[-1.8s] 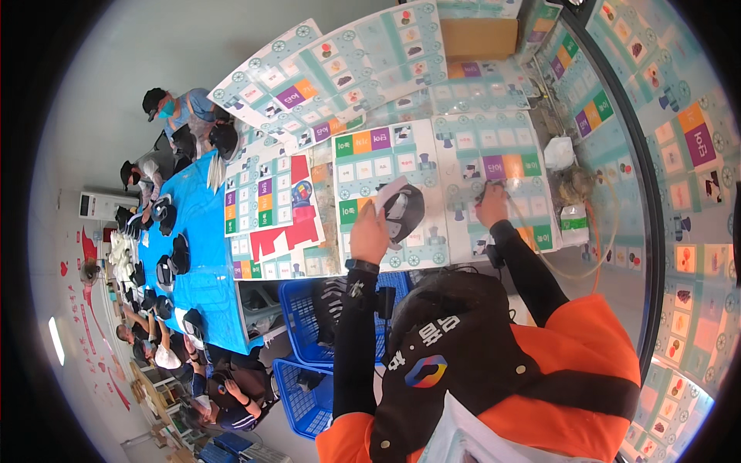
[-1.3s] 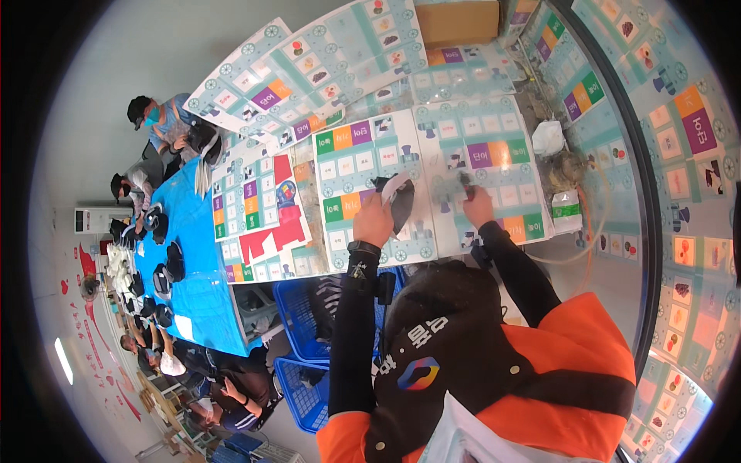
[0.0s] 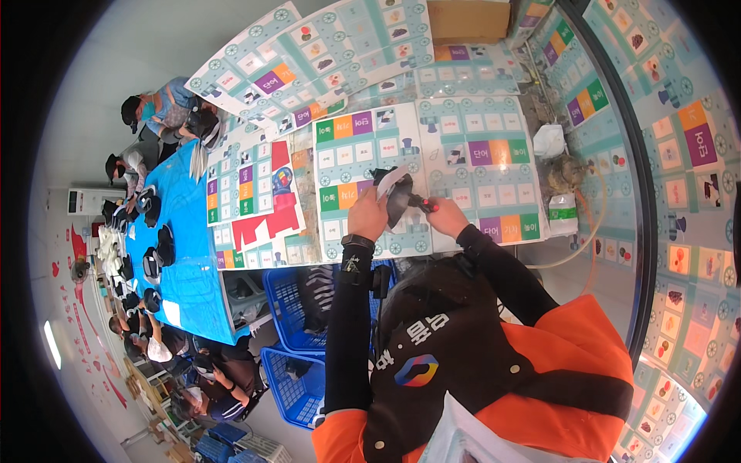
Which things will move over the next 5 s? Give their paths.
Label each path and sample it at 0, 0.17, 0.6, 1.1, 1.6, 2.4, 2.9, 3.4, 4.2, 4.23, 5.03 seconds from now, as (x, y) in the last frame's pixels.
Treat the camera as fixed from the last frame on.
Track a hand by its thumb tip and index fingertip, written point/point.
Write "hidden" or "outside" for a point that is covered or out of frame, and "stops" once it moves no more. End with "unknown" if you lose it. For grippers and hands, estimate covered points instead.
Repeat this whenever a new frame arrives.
black shoe upper with gray lining: (395, 194) (394, 195) (391, 198) (390, 199) (392, 198) (394, 196) (397, 195) (398, 193) (182, 274) (158, 272) hidden
spray gun with hose: (421, 205) (421, 204) (418, 206) (414, 213) (420, 211) (425, 201) (429, 201) (422, 215) (488, 174) (487, 176) (440, 234)
left hand: (384, 196)/(377, 193) (382, 197)/(375, 194) (377, 201)/(370, 195) (376, 209)/(369, 196) (378, 206)/(371, 195) (384, 202)/(377, 192) (386, 201)/(380, 191) (387, 200)/(380, 191) (221, 330)/(213, 320) (194, 340)/(182, 331) (384, 386)/(386, 383)
right hand: (427, 210)/(428, 211) (425, 209)/(425, 208) (420, 210)/(421, 212) (422, 218)/(424, 221) (427, 218)/(427, 219) (433, 211)/(431, 208) (435, 207)/(436, 208) (430, 223)/(428, 221) (476, 190)/(472, 179) (472, 191)/(467, 182) (359, 292)/(358, 290)

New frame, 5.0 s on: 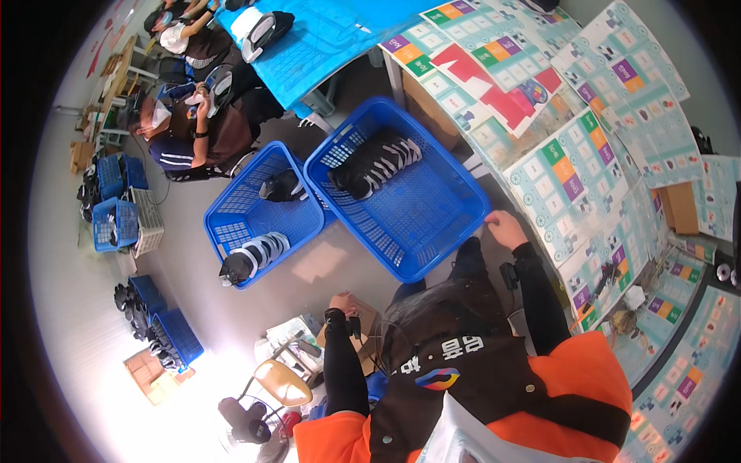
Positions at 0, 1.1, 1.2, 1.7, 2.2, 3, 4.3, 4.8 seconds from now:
stack of black shoe uppers: (375, 164) (375, 164) (375, 164) (371, 159) (367, 163) (387, 153) (554, 99) (527, 96)
left hand: (356, 296)/(358, 294) (351, 191)/(343, 200) (345, 188)/(336, 196) (345, 178)/(333, 182) (339, 177)/(330, 182) (329, 166)/(327, 169) (528, 58)/(513, 37) (477, 138)/(474, 147)
right hand: (490, 223)/(488, 220) (413, 163)/(421, 163) (402, 156)/(411, 155) (396, 142)/(405, 137) (384, 154)/(396, 146) (437, 181)/(443, 170) (529, 176)/(521, 172) (501, 142)/(503, 118)

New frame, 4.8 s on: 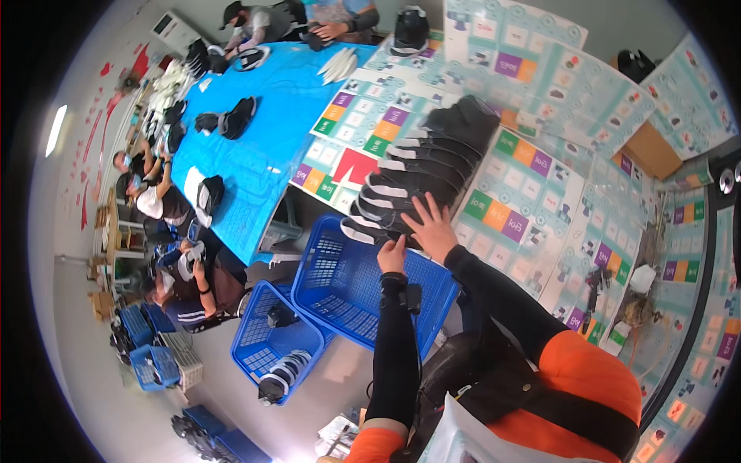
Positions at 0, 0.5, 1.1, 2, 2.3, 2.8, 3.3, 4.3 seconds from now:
spray gun with hose: (595, 285) (595, 285) (595, 285) (595, 285) (595, 285) (595, 285) (598, 277) (569, 268)
black shoe upper with gray lining: (376, 229) (366, 283) (499, 331) (515, 305) (541, 295) (550, 258) (575, 253) (570, 249)
left hand: (401, 235)/(401, 244) (352, 311)/(359, 308) (497, 331)/(499, 311) (504, 281)/(501, 283) (532, 255)/(528, 259) (544, 246)/(531, 245) (578, 245)/(576, 232) (571, 243)/(556, 243)
right hand: (414, 236)/(404, 215) (417, 290)/(404, 252) (519, 312)/(516, 294) (528, 279)/(526, 282) (551, 287)/(557, 264) (569, 266)/(573, 253) (592, 285)/(599, 281) (569, 277)/(564, 275)

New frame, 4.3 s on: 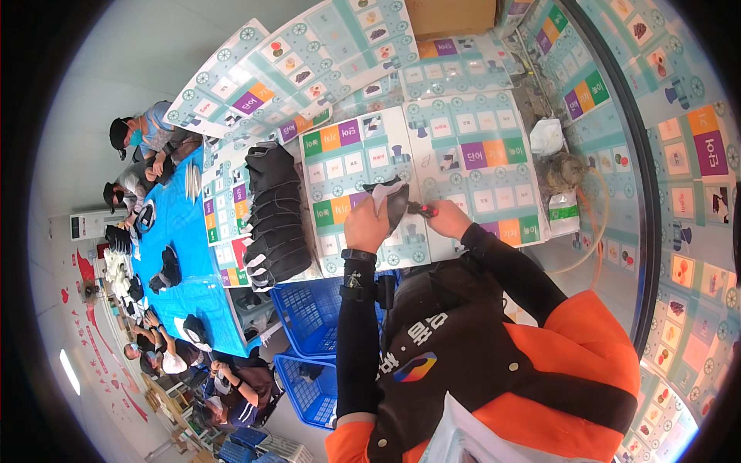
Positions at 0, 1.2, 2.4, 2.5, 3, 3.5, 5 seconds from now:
spray gun with hose: (421, 210) (416, 212) (425, 202) (425, 202) (425, 209) (465, 187) (474, 190)
black shoe upper with gray lining: (391, 203) (389, 209) (394, 200) (394, 200) (393, 204) (383, 222) (174, 309)
left hand: (385, 199)/(373, 210) (380, 208)/(367, 222) (388, 187)/(376, 199) (388, 187)/(376, 199) (385, 197)/(374, 209) (360, 247)/(356, 252) (295, 268)/(304, 265)
right hand: (431, 215)/(430, 214) (423, 220)/(426, 223) (434, 214)/(433, 210) (434, 214)/(433, 210) (434, 215)/(433, 214) (460, 202)/(460, 192) (302, 270)/(298, 263)

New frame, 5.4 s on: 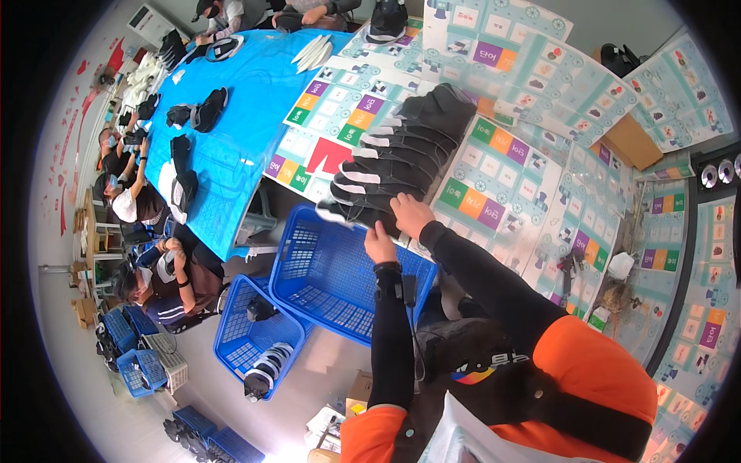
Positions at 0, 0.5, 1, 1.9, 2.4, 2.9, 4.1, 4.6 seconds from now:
spray gun with hose: (567, 266) (567, 266) (567, 266) (567, 266) (567, 266) (576, 264) (541, 262) (539, 261)
black shoe upper with gray lining: (357, 216) (435, 244) (489, 274) (509, 248) (531, 236) (535, 243) stops
left hand: (377, 220)/(381, 233) (414, 262)/(423, 260) (477, 266)/(474, 247) (502, 217)/(493, 197) (521, 223)/(507, 215) (527, 236)/(522, 223) (545, 243)/(530, 230) (543, 240)/(526, 232)
right hand: (399, 211)/(400, 207) (459, 264)/(448, 229) (502, 266)/(506, 258) (537, 236)/(539, 215) (544, 260)/(553, 250) (567, 270)/(574, 267) (538, 272)/(535, 265) (537, 268)/(533, 266)

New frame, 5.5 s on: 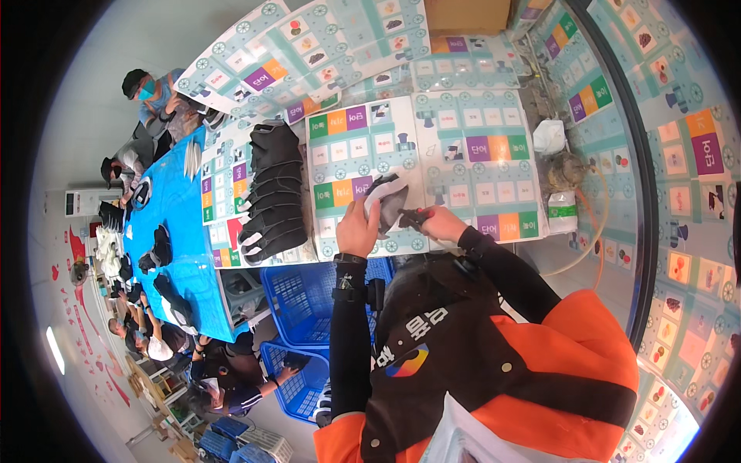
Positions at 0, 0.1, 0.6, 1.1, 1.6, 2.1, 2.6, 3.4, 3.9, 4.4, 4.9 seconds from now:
spray gun with hose: (413, 219) (416, 214) (418, 206) (424, 199) (408, 215) (487, 176) (470, 179) stops
black shoe upper with gray lining: (388, 201) (389, 200) (392, 196) (395, 196) (372, 205) (138, 248) hidden hidden hidden hidden hidden
black shoe upper with gray lining: hidden hidden hidden hidden hidden hidden (274, 244) (309, 269) (376, 247) stops
left hand: (376, 204)/(366, 197) (377, 203)/(366, 197) (384, 190)/(371, 192) (388, 186)/(372, 184) (365, 207)/(352, 218) (182, 314)/(180, 316) (281, 247)/(278, 240) (299, 279)/(290, 275) (360, 248)/(350, 225) (358, 240)/(355, 233) (357, 230)/(362, 233)
right hand: (422, 224)/(424, 230) (423, 219)/(425, 224) (428, 212)/(425, 211) (434, 208)/(431, 205) (419, 231)/(416, 223) (490, 178)/(487, 164) (457, 195)/(453, 188) (319, 267)/(319, 252) (376, 227)/(372, 215) (380, 218)/(383, 216) (380, 220)/(383, 214)

